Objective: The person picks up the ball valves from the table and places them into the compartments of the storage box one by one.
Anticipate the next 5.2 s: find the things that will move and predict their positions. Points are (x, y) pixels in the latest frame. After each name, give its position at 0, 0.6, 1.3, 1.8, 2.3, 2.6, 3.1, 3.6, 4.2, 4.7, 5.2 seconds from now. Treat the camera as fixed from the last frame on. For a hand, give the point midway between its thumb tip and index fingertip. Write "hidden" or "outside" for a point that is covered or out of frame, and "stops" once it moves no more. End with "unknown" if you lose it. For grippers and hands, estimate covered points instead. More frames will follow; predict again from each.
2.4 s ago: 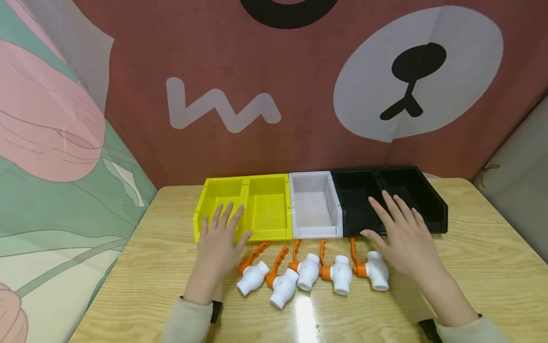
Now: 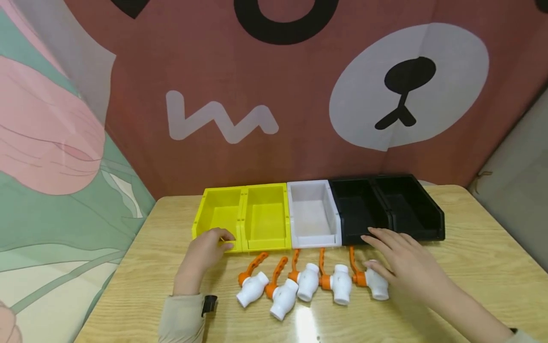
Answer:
white ball valve with orange handle: (374, 279) (374, 279) (372, 280) (378, 281) (390, 280) (399, 278) (413, 271) (420, 254) (419, 230) (418, 216) (415, 208)
right hand: (366, 251) (363, 270) (367, 287) (373, 289) (387, 289) (397, 289) (411, 283) (418, 262) (417, 240) (417, 225) (412, 215)

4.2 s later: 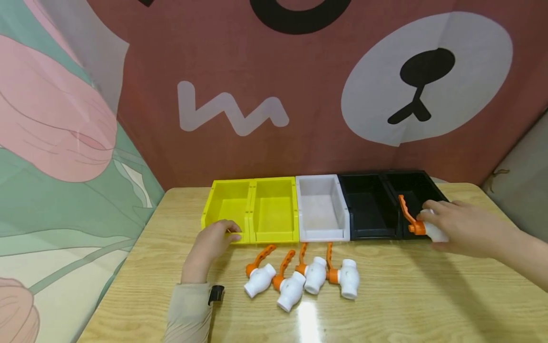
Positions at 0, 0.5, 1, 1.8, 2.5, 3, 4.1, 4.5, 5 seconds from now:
white ball valve with orange handle: (431, 228) (430, 213) (427, 205) (418, 205) (413, 212) stops
right hand: (428, 237) (428, 223) (423, 213) (414, 212) (411, 217) (409, 216) (414, 210) (412, 212) (404, 222)

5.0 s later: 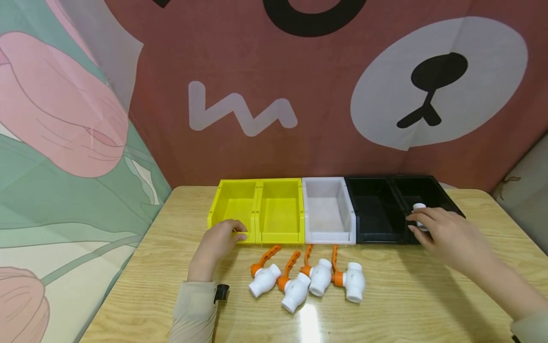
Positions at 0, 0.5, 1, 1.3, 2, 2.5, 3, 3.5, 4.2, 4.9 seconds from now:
white ball valve with orange handle: (351, 280) (351, 280) (351, 280) (351, 280) (351, 280) (351, 280) (350, 281) (349, 281) (353, 284) (365, 281)
right hand: (412, 226) (396, 240) (383, 255) (372, 265) (352, 281) (345, 287) (343, 288) (343, 287) (346, 291) (358, 285)

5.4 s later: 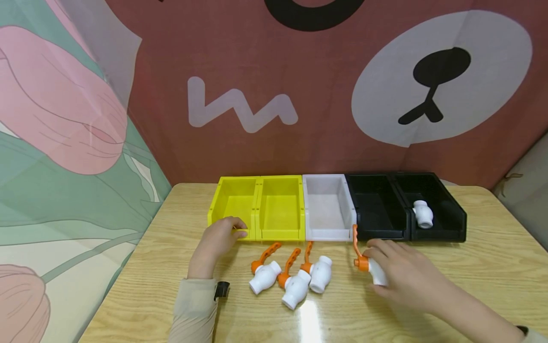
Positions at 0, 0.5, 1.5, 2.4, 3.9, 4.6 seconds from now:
white ball valve with orange handle: (375, 268) (382, 255) (387, 228) (384, 215) (375, 208) (371, 212)
right hand: (369, 272) (376, 259) (381, 231) (379, 219) (370, 213) (366, 217)

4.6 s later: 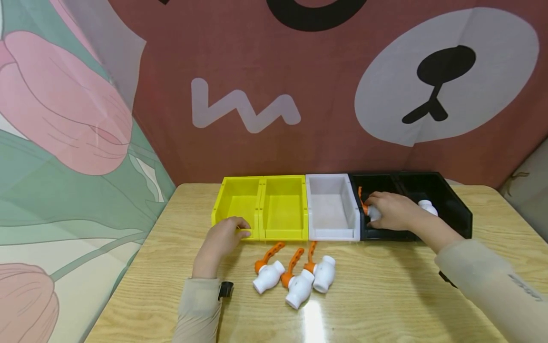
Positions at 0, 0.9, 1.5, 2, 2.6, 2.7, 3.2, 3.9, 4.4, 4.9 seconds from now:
right hand: (370, 217) (368, 218) (367, 217) (368, 215) (373, 215) (373, 215) (375, 221) (397, 215) (419, 210) (429, 215)

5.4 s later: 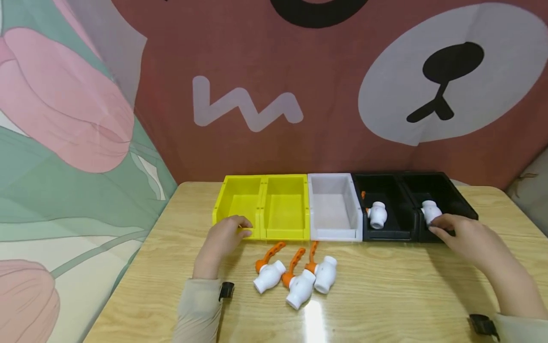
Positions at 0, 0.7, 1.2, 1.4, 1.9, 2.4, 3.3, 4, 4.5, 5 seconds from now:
white ball valve with orange handle: (323, 272) (323, 272) (323, 272) (323, 272) (323, 272) (323, 272) (325, 276) (328, 277) (336, 286) (339, 290)
left hand: (253, 231) (254, 231) (249, 228) (260, 235) (291, 253) (324, 266) (339, 283) (336, 287) (346, 295) (348, 295)

